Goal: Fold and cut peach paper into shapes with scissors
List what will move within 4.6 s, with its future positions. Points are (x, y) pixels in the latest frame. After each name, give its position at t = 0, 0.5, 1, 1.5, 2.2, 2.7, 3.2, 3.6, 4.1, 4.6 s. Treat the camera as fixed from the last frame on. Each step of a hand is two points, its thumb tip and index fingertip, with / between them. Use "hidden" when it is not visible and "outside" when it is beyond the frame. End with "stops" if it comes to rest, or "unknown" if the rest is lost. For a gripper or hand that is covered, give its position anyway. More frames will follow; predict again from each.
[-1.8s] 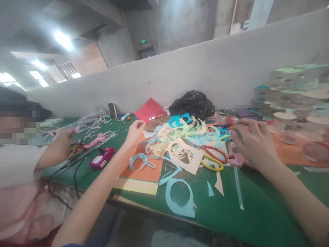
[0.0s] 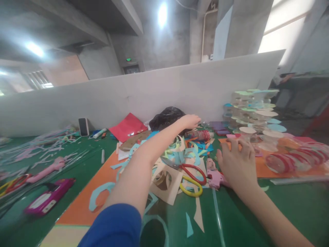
clear plastic cup: hidden hidden (188, 130) (188, 129) (193, 138) (183, 174) (184, 172) (177, 155) (184, 140) (213, 140)
clear plastic cup: hidden hidden hidden hidden (202, 137) (190, 175) (191, 172) (195, 161) (194, 165) (198, 165)
left hand: (197, 125)/(197, 124) (185, 126)/(186, 125) (181, 134)/(184, 130) (188, 125)/(188, 126) (192, 136)/(193, 137) (181, 167)/(183, 174) (183, 166)/(184, 173) (173, 153)/(170, 155) (184, 135)/(181, 138) (211, 134)/(210, 136)
right hand: (221, 149)/(223, 147) (217, 148)/(217, 146) (218, 147)/(217, 145) (216, 148)/(214, 146) (202, 152)/(210, 132) (184, 184)/(183, 165) (190, 181)/(184, 164) (194, 169)/(191, 154) (191, 173)/(190, 155) (196, 174)/(192, 157)

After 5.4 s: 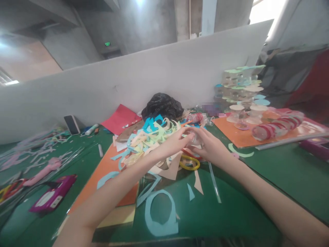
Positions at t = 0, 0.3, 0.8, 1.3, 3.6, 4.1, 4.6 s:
clear plastic cup: (194, 138) (195, 134) (203, 132) (204, 130) hidden hidden hidden
left hand: (195, 134)/(198, 131) (201, 135)/(199, 128) (188, 119)/(183, 111) (115, 154)/(125, 154) (121, 221)/(121, 220) (129, 221)/(130, 219) (127, 220)/(134, 220)
right hand: (190, 145)/(188, 130) (194, 141)/(193, 125) (196, 138)/(199, 124) (198, 136)/(200, 123) unknown

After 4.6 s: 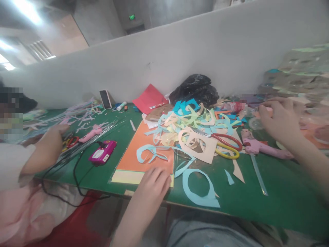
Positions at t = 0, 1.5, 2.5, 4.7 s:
clear plastic cup: hidden (253, 113) (165, 136) hidden
left hand: (168, 182)/(171, 184) (165, 174)/(165, 180) (155, 163)/(161, 160) unknown
right hand: (263, 107)/(259, 107) (249, 112)/(247, 110) (178, 153)/(166, 148) (210, 144)/(198, 146)

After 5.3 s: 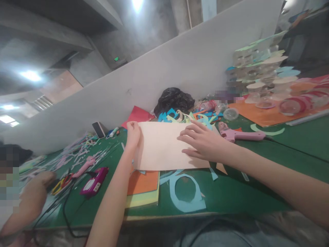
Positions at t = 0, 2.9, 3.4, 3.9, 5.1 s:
peach paper sheet: (164, 145) (158, 134) (162, 131) (174, 139) (181, 118)
light blue paper ring scrap: (186, 192) (187, 132) (194, 129) stops
left hand: (136, 123)/(136, 124) (131, 124)/(136, 131) (131, 121)/(136, 117) (168, 137)/(163, 117) (176, 133)/(170, 120)
right hand: (183, 149)/(179, 140) (194, 132)/(194, 133) (182, 155)/(173, 143) (180, 154)/(175, 142) (190, 119)/(189, 119)

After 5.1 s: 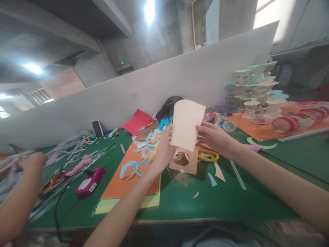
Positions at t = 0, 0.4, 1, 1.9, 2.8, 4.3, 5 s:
peach paper sheet: (186, 125) (168, 122) (165, 123) (169, 123) (172, 118) (181, 127) (172, 115)
right hand: (195, 126)/(193, 126) (191, 140)/(186, 130) (199, 138)/(188, 129) (195, 132)/(195, 136) (199, 128)/(199, 132) (206, 120)/(203, 123) (204, 124)/(202, 127)

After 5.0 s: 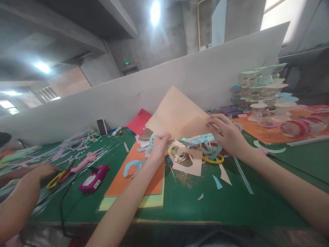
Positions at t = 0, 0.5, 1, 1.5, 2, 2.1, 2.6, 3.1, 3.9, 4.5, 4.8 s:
peach paper sheet: (177, 115) (176, 118) (178, 118) (182, 117) (183, 117) (183, 118) (180, 122) (182, 132) (184, 133) (185, 135) (184, 132)
left hand: (174, 134)/(172, 133) (175, 135)/(172, 131) (170, 135)/(171, 134) (171, 133)/(171, 132) (166, 130)/(166, 128) (163, 128)/(165, 126) (172, 130)/(171, 126) (170, 130)/(168, 126) (173, 131)/(171, 125) (177, 133)/(175, 126) (177, 133)/(175, 127)
right hand: (209, 125)/(208, 128) (210, 126)/(207, 128) (210, 126)/(210, 129) (210, 122)/(211, 126) (210, 122)/(209, 126) (211, 121)/(210, 125) (202, 127)/(202, 127) (199, 130)/(210, 138) stops

